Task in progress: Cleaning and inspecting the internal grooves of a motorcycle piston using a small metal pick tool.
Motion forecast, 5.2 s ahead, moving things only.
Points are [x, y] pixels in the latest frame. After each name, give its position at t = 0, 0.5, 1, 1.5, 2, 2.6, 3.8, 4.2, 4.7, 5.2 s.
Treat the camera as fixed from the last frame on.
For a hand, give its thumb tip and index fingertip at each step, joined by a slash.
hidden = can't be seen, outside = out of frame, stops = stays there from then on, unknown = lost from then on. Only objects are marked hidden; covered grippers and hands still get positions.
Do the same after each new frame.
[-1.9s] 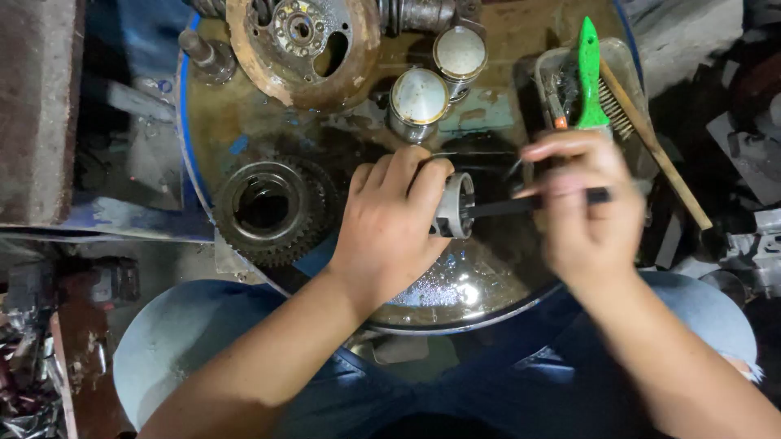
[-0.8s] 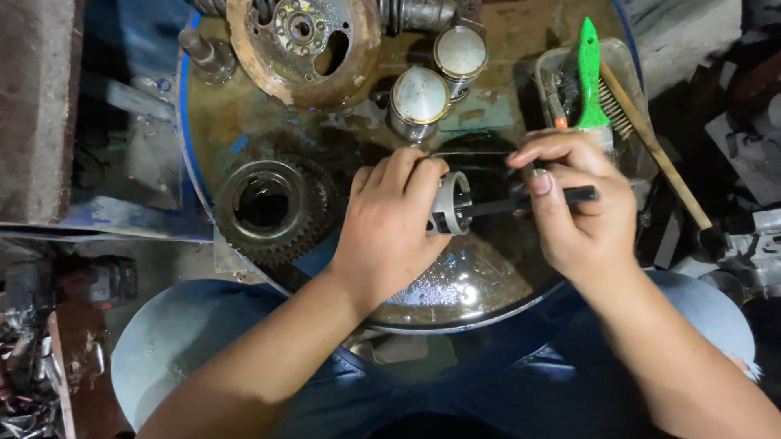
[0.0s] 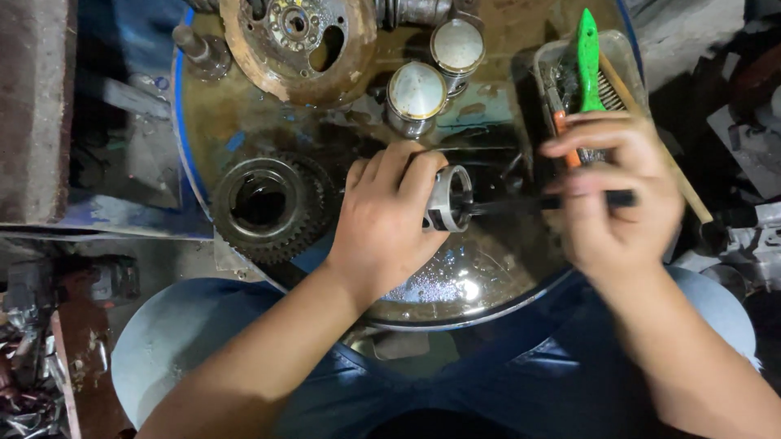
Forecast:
thin black cleaning brush tool: [535, 204] [537, 200] [521, 205] [546, 201] [520, 203] [520, 203] [541, 209] [560, 208] [520, 206] [562, 209]
left hand: [439, 209]/[438, 170] [432, 227]/[441, 178] [430, 226]/[440, 175] [433, 224]/[442, 172] [432, 224]/[441, 173] [430, 227]/[442, 173] [432, 224]/[439, 172] [440, 214]/[443, 177] [430, 227]/[443, 177] [440, 239]/[448, 175]
right hand: [583, 178]/[568, 190] [589, 164]/[571, 184] [560, 176]/[542, 195] [604, 166]/[570, 188] [561, 179]/[546, 190] [554, 175]/[530, 189] [597, 187]/[580, 193] [627, 175]/[570, 189] [550, 178]/[522, 196] [629, 176]/[568, 186]

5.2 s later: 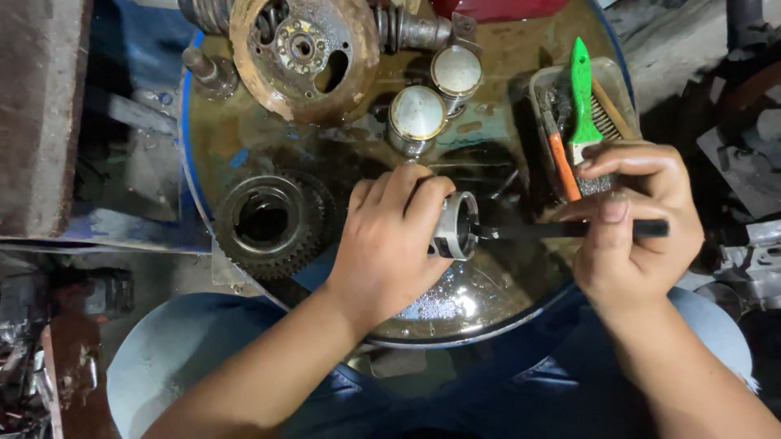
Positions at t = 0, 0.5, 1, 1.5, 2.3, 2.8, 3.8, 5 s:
thin black cleaning brush tool: [556, 229] [517, 232] [546, 234] [522, 229] [524, 225] [551, 230] [548, 231] [516, 230]
right hand: [619, 200]/[561, 207] [551, 205]/[515, 217] [604, 211]/[584, 224] [559, 205]/[538, 218] [561, 195]/[532, 211] [611, 193]/[566, 212] [602, 205]/[587, 217] [553, 203]/[533, 216]

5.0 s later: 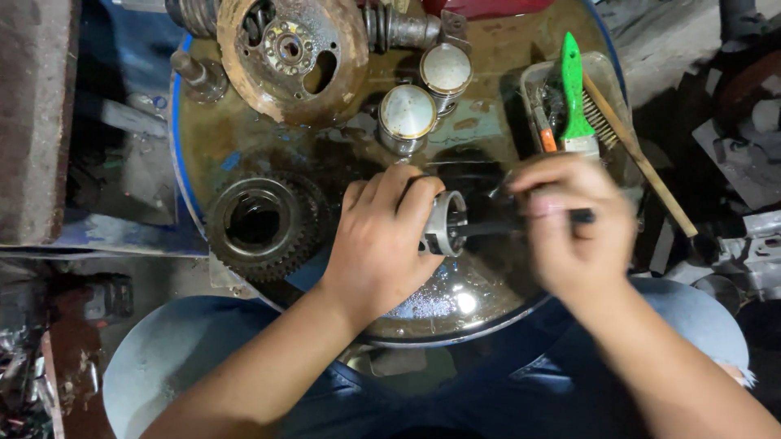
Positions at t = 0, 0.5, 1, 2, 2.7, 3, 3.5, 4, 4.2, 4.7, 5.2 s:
silver metal piston: [442, 224] [440, 222] [441, 220] [443, 231] [436, 249] [438, 251] [439, 248] [437, 253] [437, 258] [449, 240] [446, 206]
thin black cleaning brush tool: [508, 226] [520, 221] [540, 223] [544, 230] [532, 252] [547, 258] [508, 261] [555, 270] [533, 289] [531, 248] [547, 204]
left hand: [429, 243]/[434, 198] [430, 234]/[432, 196] [428, 249]/[431, 191] [427, 253]/[435, 201] [425, 260]/[429, 217] [426, 257]/[432, 220] [428, 270]/[435, 218] [423, 279]/[431, 222] [425, 282]/[435, 229] [441, 264]/[448, 206] [439, 212]/[444, 174]
right hand: [544, 198]/[526, 212] [565, 191]/[548, 204] [602, 188]/[567, 207] [607, 198]/[560, 212] [585, 219]/[571, 234] [610, 230]/[588, 239] [536, 240]/[516, 257] [622, 233]/[577, 241] [575, 257]/[562, 278] [558, 209]/[534, 229] [593, 156]/[562, 181]

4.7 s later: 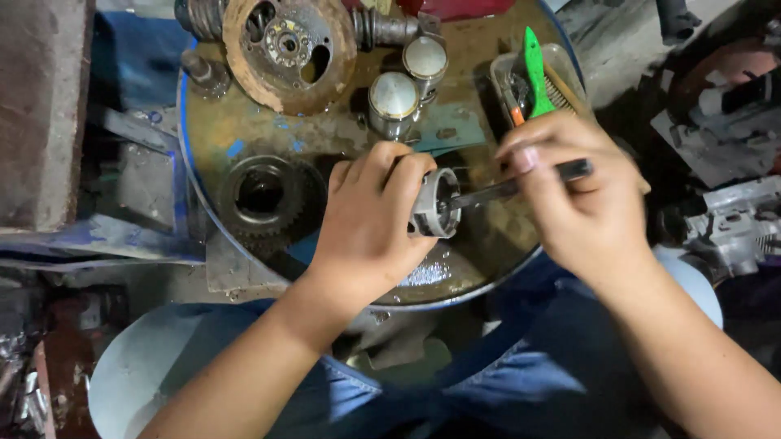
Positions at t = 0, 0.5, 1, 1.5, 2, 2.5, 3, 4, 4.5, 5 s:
silver metal piston: [434, 204] [430, 176] [432, 170] [427, 178] [427, 175] [428, 184] [424, 190] [431, 202] [434, 203] [429, 197]
thin black cleaning brush tool: [503, 189] [513, 153] [507, 153] [485, 168] [508, 169] [485, 178] [508, 183] [488, 188] [504, 180] [479, 189]
left hand: [430, 227]/[431, 171] [424, 183]/[425, 147] [428, 180]/[428, 137] [420, 188]/[422, 147] [428, 185]/[423, 146] [431, 196]/[426, 150] [432, 195]/[420, 153] [434, 212]/[429, 168] [441, 209]/[430, 171] [434, 206]/[424, 164]
right hand: [521, 150]/[504, 175] [544, 106]/[524, 134] [544, 123]/[535, 138] [506, 146]/[499, 168] [544, 144]/[533, 159] [505, 157]/[491, 172] [544, 160]/[535, 177] [505, 170]/[504, 178] [536, 150]/[525, 164] [492, 174]/[491, 180]

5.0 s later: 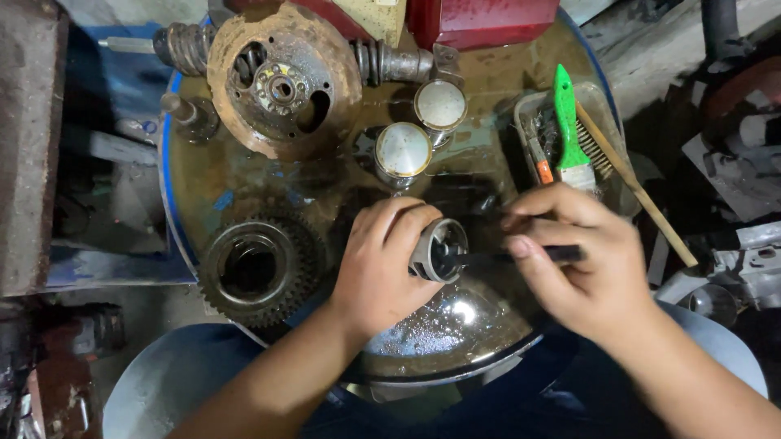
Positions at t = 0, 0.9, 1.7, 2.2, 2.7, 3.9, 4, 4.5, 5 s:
thin black cleaning brush tool: [498, 257] [530, 254] [494, 262] [530, 241] [493, 246] [531, 241] [527, 238] [601, 220] [606, 218]
left hand: [444, 258]/[435, 214] [444, 252]/[435, 213] [439, 249]/[436, 217] [423, 262]/[433, 211] [425, 255]/[432, 208] [421, 258]/[436, 212] [426, 262]/[440, 215] [426, 247]/[430, 210] [421, 247]/[442, 214]
right hand: [515, 244]/[512, 246] [567, 231]/[559, 237] [504, 246]/[501, 254] [565, 210]/[561, 233] [507, 230]/[503, 235] [566, 204]/[550, 236] [561, 203]/[555, 218] [675, 173]/[632, 192] [675, 161]/[627, 205]

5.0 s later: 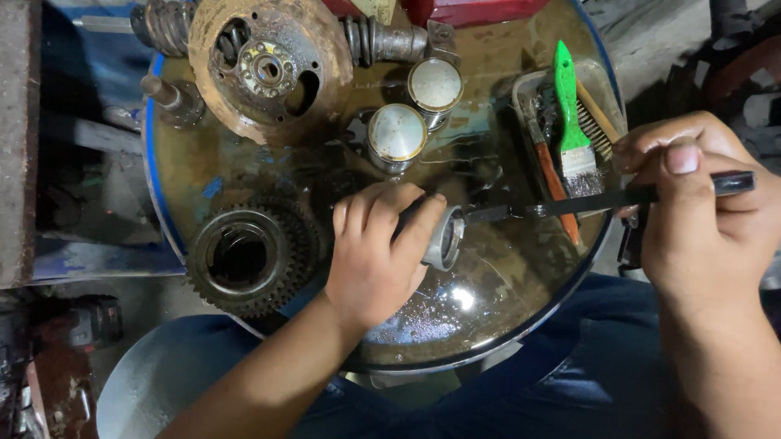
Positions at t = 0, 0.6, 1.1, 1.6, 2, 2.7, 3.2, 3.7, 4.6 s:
silver metal piston: [442, 238] [431, 227] [430, 226] [435, 235] [429, 229] [424, 228] [428, 239] [419, 242] [427, 244]
thin black cleaning brush tool: [607, 201] [620, 203] [564, 224] [491, 251] [495, 243] [512, 244] [499, 262] [508, 269] [506, 276]
left hand: [416, 234]/[438, 199] [431, 232]/[420, 190] [443, 240]/[428, 194] [445, 252]/[434, 204] [445, 240]/[426, 198] [432, 251]/[421, 203] [439, 260]/[430, 210] [431, 269]/[426, 215] [436, 273]/[433, 215]
right hand: [680, 140]/[628, 187] [716, 157]/[651, 176] [629, 197]/[619, 212] [502, 247]/[511, 253] [506, 236]/[515, 237] [529, 236]/[544, 238] [511, 265]/[532, 258] [516, 284]/[538, 267] [510, 280]/[532, 276]

